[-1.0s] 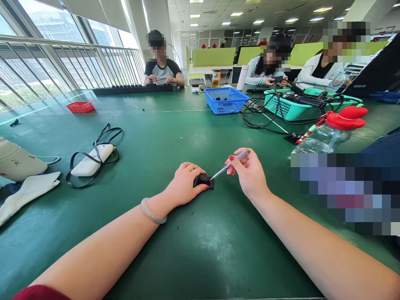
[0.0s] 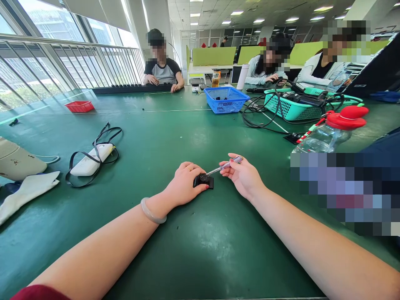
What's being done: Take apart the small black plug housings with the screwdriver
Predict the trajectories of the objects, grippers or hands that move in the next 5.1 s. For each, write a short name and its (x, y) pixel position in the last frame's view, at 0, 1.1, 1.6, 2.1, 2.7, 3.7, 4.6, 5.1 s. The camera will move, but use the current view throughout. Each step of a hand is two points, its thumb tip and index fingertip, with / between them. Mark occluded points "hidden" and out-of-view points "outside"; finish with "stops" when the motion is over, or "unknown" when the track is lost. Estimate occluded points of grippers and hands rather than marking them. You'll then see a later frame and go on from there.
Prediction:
slim silver-purple screwdriver: (225, 166) (226, 174) (228, 166) (229, 164) (233, 163) (226, 170) (218, 169) (226, 166)
left hand: (207, 186)/(207, 177) (204, 185)/(208, 176) (201, 183)/(205, 172) (202, 184)/(205, 172) (204, 186)/(206, 171) (205, 184)/(206, 173) (203, 180)/(210, 170) (191, 169)/(201, 159)
right hand: (226, 158)/(230, 155) (226, 158)/(229, 158) (226, 161)/(230, 154) (226, 162)/(229, 153) (231, 163)/(236, 148) (224, 171)/(225, 157) (220, 171)/(211, 159) (231, 168)/(235, 152)

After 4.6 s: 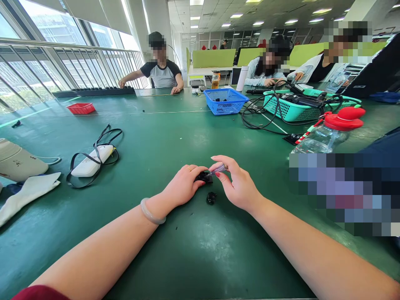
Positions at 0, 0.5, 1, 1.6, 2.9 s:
slim silver-purple screwdriver: (216, 170) (224, 166) (230, 162) (232, 160) (228, 163)
square black plug housing: (204, 178) (203, 177) (202, 177) (208, 193) (70, 201)
round black plug insert: (211, 198) (211, 198) (211, 198) (214, 199) (57, 188)
left hand: (202, 181)/(209, 171) (190, 169)/(200, 160) (203, 178)/(206, 170) (221, 209)/(219, 198) (68, 186)/(64, 177)
right hand: (218, 172)/(210, 160) (229, 168)/(232, 153) (236, 158)/(240, 146) (239, 153)/(244, 145) (235, 154)/(240, 146)

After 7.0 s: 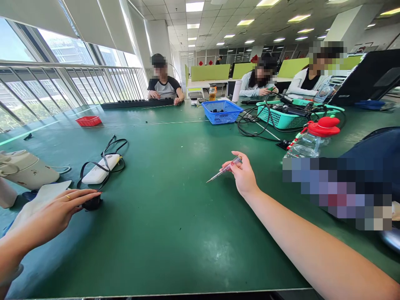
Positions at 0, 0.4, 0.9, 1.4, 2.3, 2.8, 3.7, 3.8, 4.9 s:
square black plug housing: (92, 203) (90, 203) (89, 202) (175, 182) (203, 186) stops
left hand: (82, 204)/(101, 195) (82, 206)/(98, 196) (85, 205)/(95, 194) (174, 185)/(179, 178) (204, 191)/(207, 175) (205, 192)/(207, 177) (205, 192)/(204, 183) stops
right hand: (229, 161)/(232, 154) (229, 161)/(232, 153) (229, 161)/(232, 154) (227, 162)/(232, 151) (224, 170)/(229, 154) (221, 172)/(225, 157) (226, 160)/(231, 151) (225, 160)/(231, 152) (227, 164)/(230, 152)

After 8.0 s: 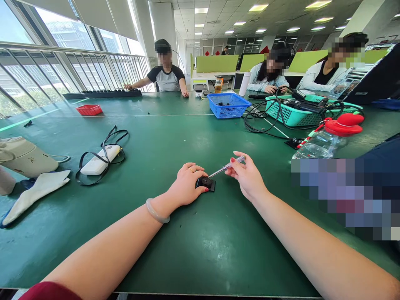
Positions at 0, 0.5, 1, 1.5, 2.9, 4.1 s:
slim silver-purple screwdriver: (227, 167) (229, 165) (233, 165) (233, 164) (231, 164) (228, 188)
right hand: (230, 155)/(234, 153) (234, 157)/(237, 151) (238, 156)/(241, 148) (237, 155)/(240, 149) (233, 155)/(238, 150) (216, 184)/(220, 191)

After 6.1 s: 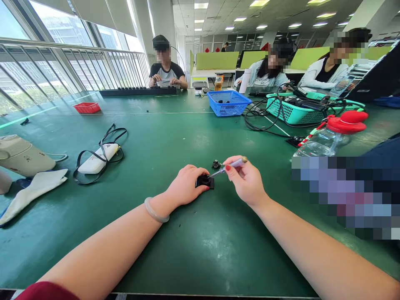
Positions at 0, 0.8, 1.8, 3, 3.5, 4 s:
slim silver-purple screwdriver: (228, 167) (225, 166) (224, 170) (224, 171) (233, 165) (237, 157)
left hand: (207, 187)/(209, 177) (206, 187)/(211, 177) (209, 189)/(211, 176) (210, 190)/(211, 177) (202, 175)/(211, 166) (198, 173)/(199, 172)
right hand: (224, 165)/(224, 167) (227, 165)/(228, 150) (220, 169)/(224, 156) (223, 172)/(223, 161) (232, 164)/(237, 154) (240, 154)/(244, 147)

